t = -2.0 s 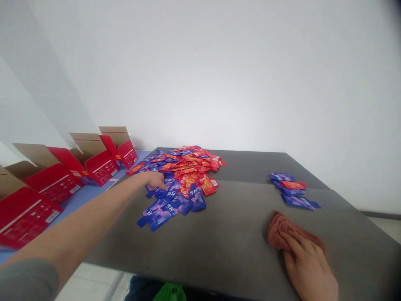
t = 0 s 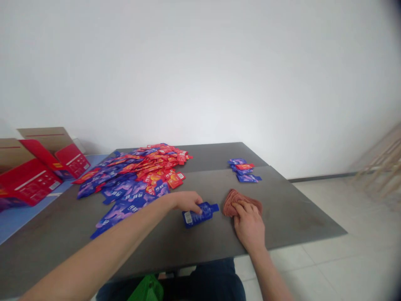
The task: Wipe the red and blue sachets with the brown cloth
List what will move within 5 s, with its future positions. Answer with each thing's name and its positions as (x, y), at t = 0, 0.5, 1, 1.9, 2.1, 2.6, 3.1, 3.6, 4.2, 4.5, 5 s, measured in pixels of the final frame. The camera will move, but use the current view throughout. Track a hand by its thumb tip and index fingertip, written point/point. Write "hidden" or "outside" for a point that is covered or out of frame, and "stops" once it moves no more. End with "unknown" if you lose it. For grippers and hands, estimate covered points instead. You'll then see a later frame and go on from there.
brown cloth: (240, 203) (232, 206) (221, 203) (222, 199) (196, 213) (203, 211) (238, 200) (237, 201) (237, 200) (237, 201) (197, 205)
blue sachet: (199, 214) (198, 220) (198, 219) (200, 220) (197, 222) (188, 228) (200, 217) (201, 217) (199, 203) (196, 207) (188, 224)
left hand: (199, 217)/(199, 215) (189, 213)/(190, 211) (187, 233)/(193, 225) (188, 232)/(192, 223) (188, 233)/(191, 224) (188, 232)/(191, 222) (189, 231)/(192, 220) (193, 232)/(198, 218) (195, 203)/(193, 206) (191, 207)/(192, 204) (185, 218)/(187, 217)
right hand: (238, 213)/(233, 205) (235, 214)/(228, 204) (218, 213)/(215, 212) (217, 207)/(214, 205) (196, 221)/(196, 218) (203, 218)/(201, 216) (233, 210)/(230, 202) (234, 209)/(229, 202) (233, 210)/(229, 202) (234, 210)/(229, 202) (200, 217)/(192, 207)

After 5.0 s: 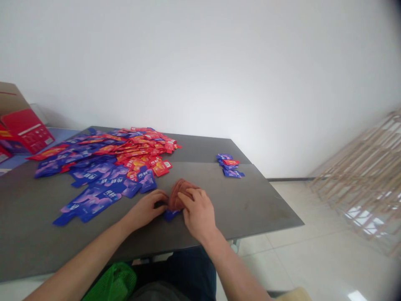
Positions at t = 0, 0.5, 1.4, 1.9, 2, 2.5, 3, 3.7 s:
brown cloth: (182, 195) (189, 189) (184, 193) (175, 202) (177, 201) (212, 197) stops
blue sachet: (172, 212) (176, 208) (173, 212) (176, 208) (177, 207) (179, 203) (183, 204) (196, 174)
left hand: (169, 207)/(171, 206) (167, 210)/(171, 207) (167, 209)/(171, 206) (167, 211)/(172, 207) (167, 210)/(171, 206) (167, 208)/(169, 205) (173, 219)/(175, 206) (186, 178)/(186, 180)
right hand: (185, 207)/(178, 196) (188, 197)/(184, 194) (184, 202)/(181, 199) (175, 210)/(173, 208) (174, 213)/(173, 211) (209, 208)/(204, 201) stops

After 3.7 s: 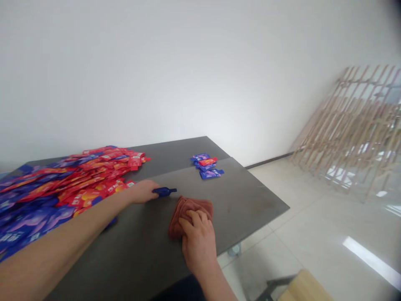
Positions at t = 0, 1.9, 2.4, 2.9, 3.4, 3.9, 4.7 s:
brown cloth: (189, 216) (193, 216) (192, 215) (192, 215) (192, 215) (190, 213) (153, 227)
blue sachet: (163, 191) (213, 175) stops
blue sachet: hidden (37, 272) (38, 277) (35, 282) (86, 257) (154, 232) (149, 238)
left hand: (157, 196)/(159, 198) (33, 292)/(33, 280) (35, 289)/(45, 268) (36, 285)/(36, 269) (92, 250)/(85, 247) (159, 226)/(157, 222) (135, 241)/(131, 246)
right hand: (185, 227)/(178, 223) (192, 228)/(186, 220) (192, 228)/(185, 221) (191, 228)/(183, 221) (191, 228)/(183, 220) (190, 228)/(182, 219) (144, 246)/(140, 241)

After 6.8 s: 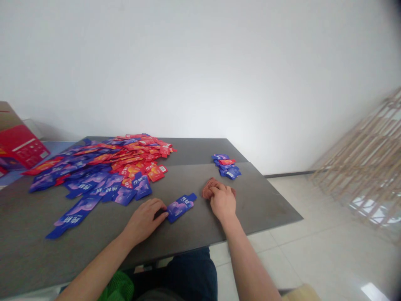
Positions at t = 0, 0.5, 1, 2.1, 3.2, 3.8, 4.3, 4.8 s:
brown cloth: (214, 189) (217, 192) (218, 192) (218, 193) (211, 200) (219, 201) (219, 201) (194, 199)
blue sachet: (180, 207) (180, 206) (184, 205) (189, 201) (183, 205) (186, 200) (174, 197) (172, 213)
left hand: (167, 211)/(166, 212) (163, 223)/(169, 213) (176, 218)/(179, 208) (188, 211)/(183, 203) (179, 219)/(181, 205) (177, 208)/(178, 208) (172, 200)/(173, 198) (162, 215)/(164, 212)
right hand: (213, 194)/(209, 192) (214, 201)/(210, 194) (215, 200)/(210, 194) (214, 200)/(210, 194) (210, 209)/(204, 204) (215, 211)/(210, 203) (215, 211)/(210, 203) (194, 211)/(188, 200)

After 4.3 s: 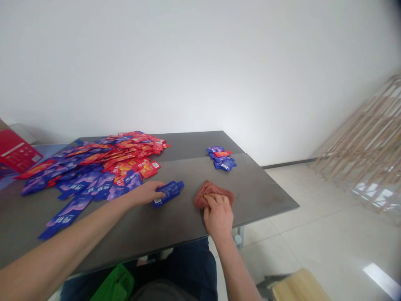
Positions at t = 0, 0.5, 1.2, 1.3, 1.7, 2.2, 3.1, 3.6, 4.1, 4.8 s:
brown cloth: (212, 195) (185, 194) (175, 196) (193, 185) (191, 186) (193, 185) (210, 185) stops
blue sachet: (167, 193) (165, 209) (162, 213) (169, 207) (169, 207) (168, 207) (168, 206) (173, 200) (172, 179) (233, 177)
left hand: (165, 196)/(167, 194) (155, 212)/(158, 208) (160, 217)/(162, 207) (160, 217)/(161, 207) (159, 216)/(161, 206) (159, 216)/(161, 205) (157, 215)/(160, 205) (159, 209)/(169, 201) (173, 184)/(171, 184) (208, 163)/(206, 162)
right hand: (209, 205)/(204, 197) (186, 206)/(180, 196) (173, 204)/(171, 203) (187, 194)/(184, 193) (185, 195)/(183, 195) (188, 190)/(186, 190) (206, 193)/(203, 189) stops

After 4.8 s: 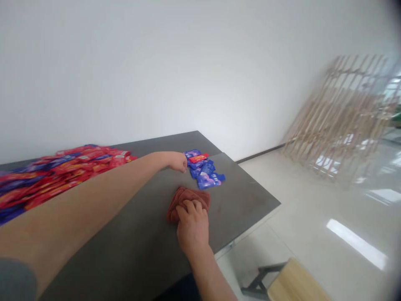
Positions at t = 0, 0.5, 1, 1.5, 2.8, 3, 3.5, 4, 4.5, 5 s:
brown cloth: (187, 203) (191, 204) (191, 204) (190, 204) (189, 203) (189, 203) (125, 243) (142, 223) (160, 206) (161, 207)
blue sachet: outside outside outside hidden (129, 247) (128, 254) (126, 256) (124, 258) (133, 245) (133, 245)
left hand: (183, 174)/(181, 173) outside outside unknown
right hand: (180, 213)/(177, 211) (189, 215)/(184, 208) (191, 213)/(187, 206) (188, 214)/(184, 207) (185, 215)/(181, 208) (186, 215)/(181, 207) (124, 257)/(120, 251) (136, 238)/(137, 235) (152, 221)/(150, 220) (157, 215)/(155, 213)

